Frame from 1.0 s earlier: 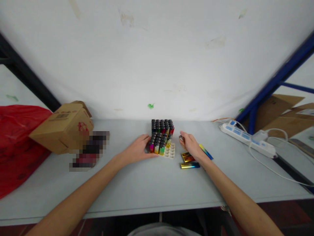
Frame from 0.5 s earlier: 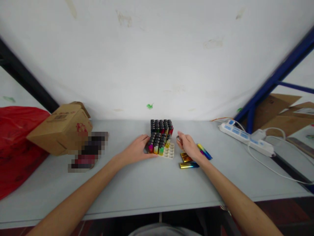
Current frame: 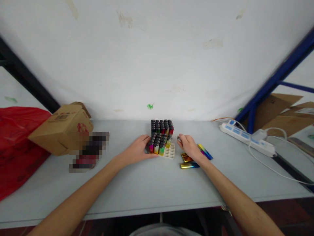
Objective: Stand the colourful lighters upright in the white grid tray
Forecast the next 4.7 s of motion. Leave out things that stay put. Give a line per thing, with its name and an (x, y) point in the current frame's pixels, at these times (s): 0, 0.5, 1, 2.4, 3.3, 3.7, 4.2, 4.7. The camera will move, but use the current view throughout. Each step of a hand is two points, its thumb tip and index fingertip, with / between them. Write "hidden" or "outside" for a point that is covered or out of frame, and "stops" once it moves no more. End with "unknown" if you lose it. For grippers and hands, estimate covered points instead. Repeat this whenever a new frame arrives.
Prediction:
gold gradient lighter: (180, 140) (177, 139) (171, 142) (168, 143) stops
blue and gold lighter: hidden hidden hidden (188, 130) (180, 140) (180, 140) (181, 140) (174, 149)
right hand: (177, 133)/(182, 146) (176, 133)/(173, 141) (171, 139)/(173, 143) (185, 124)/(186, 128) (171, 137)/(179, 145) (170, 136)/(179, 145) (172, 137)/(176, 143) (169, 146)/(173, 148)

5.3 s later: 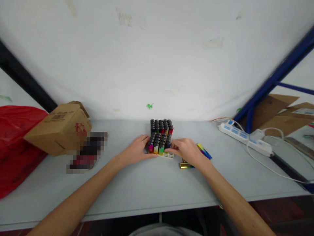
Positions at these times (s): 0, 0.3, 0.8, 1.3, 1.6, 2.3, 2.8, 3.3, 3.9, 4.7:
blue and gold lighter: (205, 151) (205, 151) (205, 147) (191, 124) (177, 132) (182, 138) (181, 139) (181, 139) (169, 151) (166, 151)
right hand: (165, 150)/(172, 151) (193, 141)/(195, 142) (203, 148)/(205, 150) (189, 120)/(191, 124) (172, 130)/(175, 136) (173, 134)/(181, 144) (173, 137)/(180, 145) (174, 139)/(176, 139) (166, 151)/(169, 148) (168, 148)/(169, 141)

